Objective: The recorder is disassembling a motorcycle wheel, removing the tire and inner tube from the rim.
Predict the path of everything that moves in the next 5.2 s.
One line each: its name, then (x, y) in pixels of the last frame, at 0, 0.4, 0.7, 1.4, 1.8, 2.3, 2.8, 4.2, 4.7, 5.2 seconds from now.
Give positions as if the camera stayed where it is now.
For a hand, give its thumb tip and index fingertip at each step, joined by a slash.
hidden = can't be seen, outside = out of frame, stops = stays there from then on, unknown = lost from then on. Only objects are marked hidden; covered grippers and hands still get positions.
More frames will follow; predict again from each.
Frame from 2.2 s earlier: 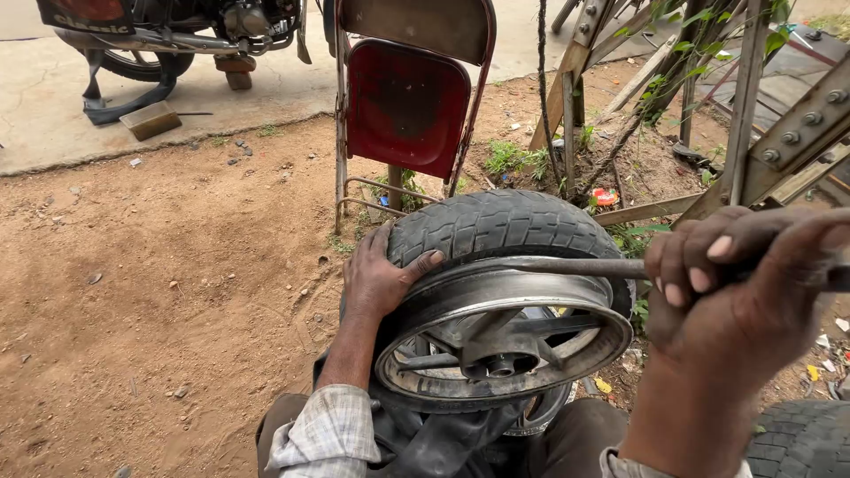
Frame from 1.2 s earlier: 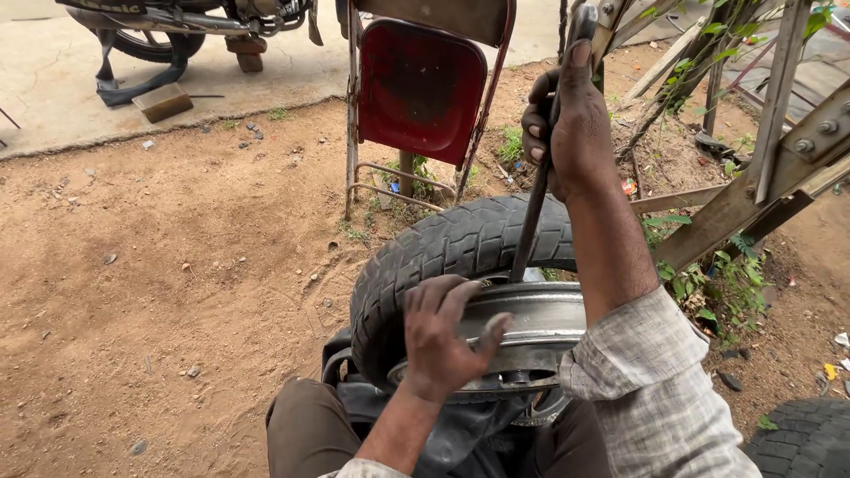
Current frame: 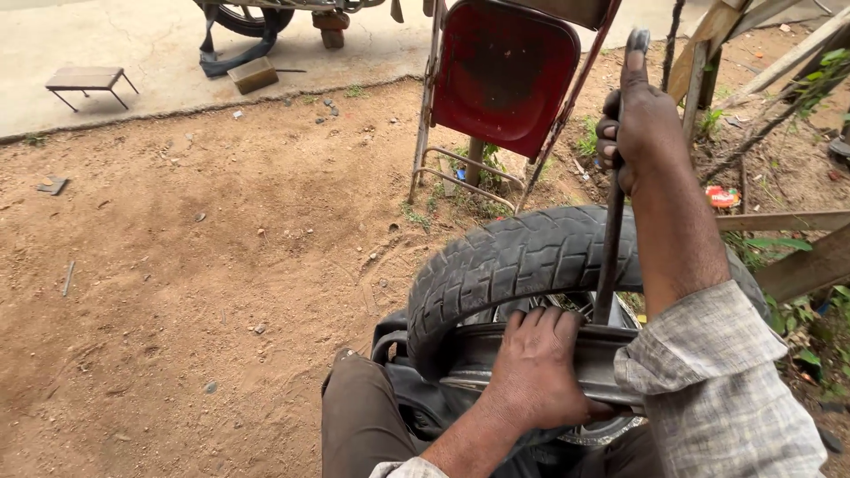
long steel tire lever: (620, 179) (621, 183) (627, 184) (614, 184) (592, 187) (585, 200) (575, 196) hidden (583, 183) (602, 179)
black motorcycle tire: (558, 255) (569, 252) (582, 253) (605, 253) (593, 256) (579, 253) (587, 250) (510, 269) (566, 251) (598, 248)
silver alloy wheel rim: (578, 369) (579, 370) (578, 372) (589, 375) (586, 371) (580, 377) (580, 377) (545, 339) (568, 379) (586, 382)
left hand: (608, 412)/(570, 325) (568, 309)/(536, 331) (523, 295)/(510, 334) (529, 293)/(512, 347) (535, 288)/(520, 337) (536, 286)/(520, 340) (530, 287)/(517, 333) (542, 286)/(528, 336) (526, 289)/(514, 331) (532, 291)/(519, 342)
right hand: (639, 51)/(612, 103) (645, 58)/(623, 104) (655, 57)/(626, 101) (638, 72)/(598, 118) (597, 75)/(581, 122) (590, 87)/(573, 129) (568, 86)/(556, 130) unknown

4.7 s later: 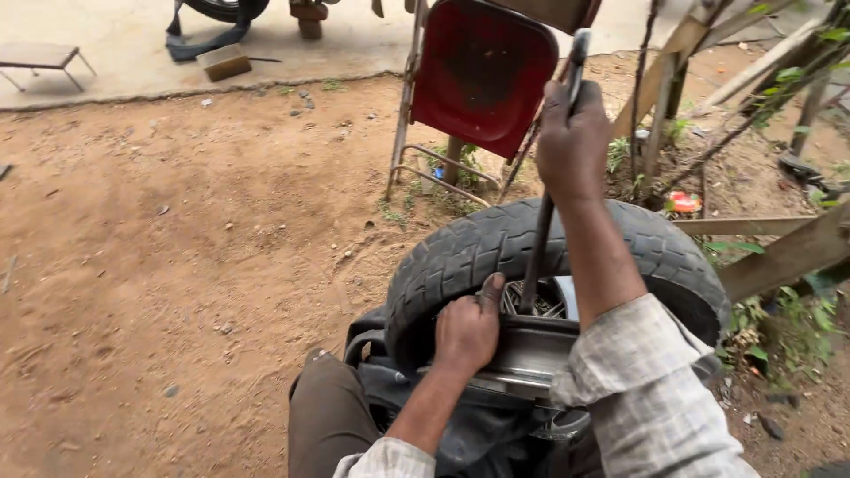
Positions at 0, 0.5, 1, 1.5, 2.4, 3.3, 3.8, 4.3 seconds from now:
long steel tire lever: (555, 175) (573, 171) (595, 193) (594, 187) (591, 183) (577, 180) (593, 183) (586, 177)
black motorcycle tire: (538, 242) (569, 239) (560, 242) (567, 235) (573, 228) (573, 224) (570, 232) (572, 224)
silver alloy wheel rim: (538, 365) (555, 368) (545, 370) (549, 365) (561, 364) (557, 360) (548, 360) (552, 355)
left hand: (499, 279)/(488, 320) (505, 281)/(492, 330) (498, 280)/(488, 321) (496, 277)/(481, 328) (497, 266)/(477, 324) stops
right hand: (554, 83)/(559, 103) (576, 72)/(574, 98) (613, 85)/(605, 116) (613, 81)/(603, 112) (597, 97)/(593, 121) (567, 109)/(562, 132) (601, 109)/(671, 30) (585, 98)/(638, 48)

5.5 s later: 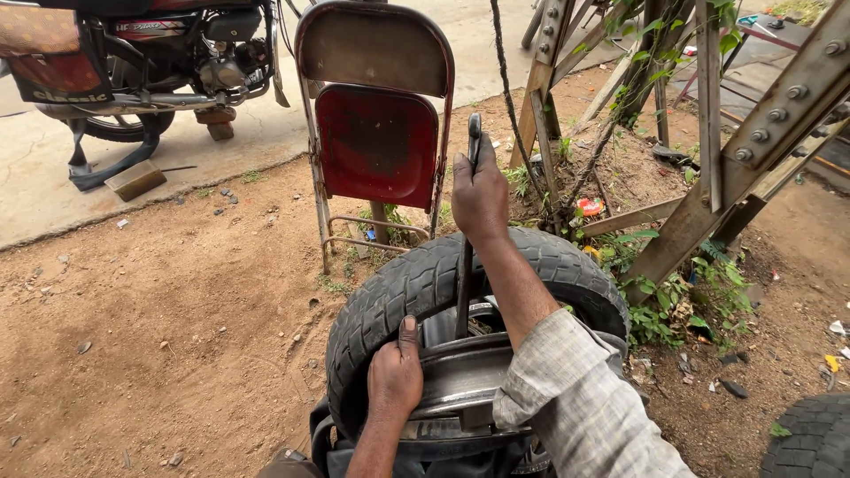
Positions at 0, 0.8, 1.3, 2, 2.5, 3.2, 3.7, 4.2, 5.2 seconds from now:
left hand: (410, 321)/(413, 373) (424, 322)/(416, 373) (423, 322)/(416, 374) (423, 322)/(420, 369) (425, 318)/(420, 349) (428, 321)/(423, 354) (425, 321)/(420, 350) (425, 321)/(424, 353) (425, 320)/(429, 358)
right hand: (459, 157)/(481, 134) (448, 170)/(448, 170) (446, 173)/(444, 176) (441, 167)/(443, 171) (445, 166)/(447, 171) (448, 172)/(453, 175) (448, 170)/(452, 173) (439, 166)/(444, 171) (442, 168)/(444, 171)

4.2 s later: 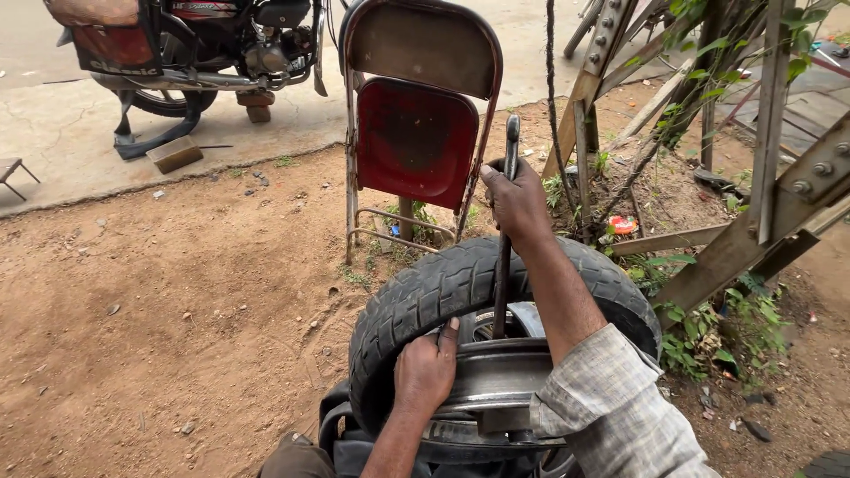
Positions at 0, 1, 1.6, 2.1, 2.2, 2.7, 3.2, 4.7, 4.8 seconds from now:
long steel tire lever: (506, 228) (512, 239) (497, 238) (489, 235) (488, 235) (485, 231) stops
left hand: (454, 321)/(448, 352) (453, 320)/(452, 358) (451, 318)/(449, 364) stops
right hand: (487, 167)/(490, 172) (489, 169)/(491, 172) (483, 173)/(487, 178) (468, 174)/(473, 177) (467, 177)/(472, 180) (457, 173)/(463, 179) stops

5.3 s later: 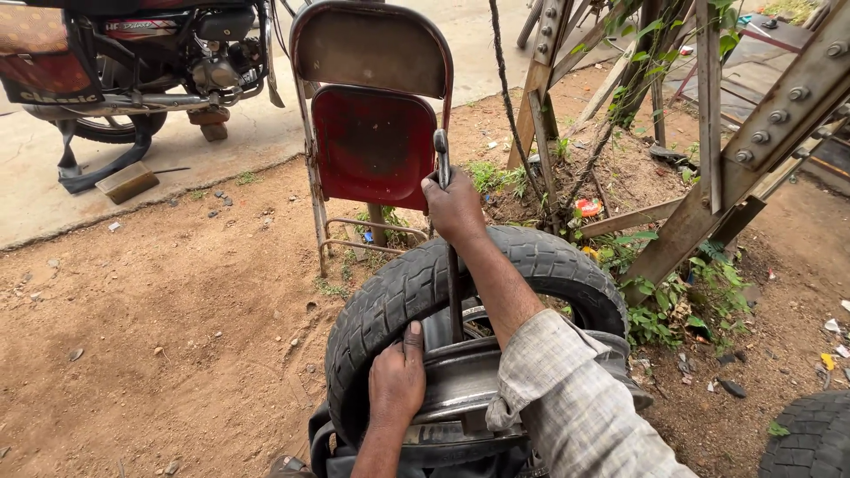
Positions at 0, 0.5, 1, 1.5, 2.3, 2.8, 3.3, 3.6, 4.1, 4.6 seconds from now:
long steel tire lever: (450, 238) (460, 229) (457, 233) (474, 235) (457, 235) (452, 237) (454, 231) (450, 238) (452, 237) (442, 240)
right hand: (427, 181)/(431, 186) (439, 165)/(442, 172) (436, 169)/(439, 176) (452, 171)/(458, 180) (430, 174)/(437, 183) (429, 180)/(433, 186) (423, 174)/(429, 179) (423, 181)/(428, 186) (420, 179)/(426, 186) (410, 182)/(419, 192)

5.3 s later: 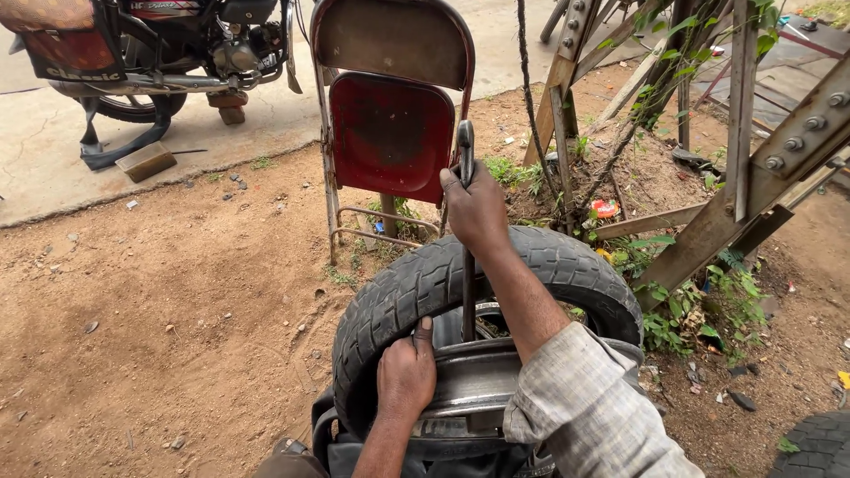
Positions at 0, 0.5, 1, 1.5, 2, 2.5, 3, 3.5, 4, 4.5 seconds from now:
long steel tire lever: (467, 232) (484, 224) (490, 222) (473, 227) (467, 232) (464, 225) (461, 218) (454, 232) (602, 361) hidden
black motorcycle tire: (473, 267) (472, 266) (473, 262) (474, 262) (474, 265) (464, 266) (453, 264) (458, 271) (460, 263) (465, 268)
silver alloy wheel rim: (491, 397) (491, 393) (490, 388) (492, 389) (492, 391) (488, 386) (479, 386) (485, 388) (513, 385) (521, 379)
left hand: (425, 319)/(427, 367) (425, 319)/(428, 367) (423, 315)/(427, 361) (425, 316)/(428, 360) (425, 316)/(426, 365) (426, 314)/(425, 365) (430, 317)/(429, 363) (426, 315)/(423, 349) (426, 306)/(424, 336) (426, 309)/(425, 340)
right hand: (443, 167)/(450, 181) (463, 158)/(468, 179) (474, 149)/(477, 172) (453, 155)/(462, 180) (445, 160)/(454, 181) (442, 161)/(452, 181) (436, 158)/(443, 173) (423, 171)/(432, 186) (756, 335)/(685, 312) (490, 408)/(482, 412)

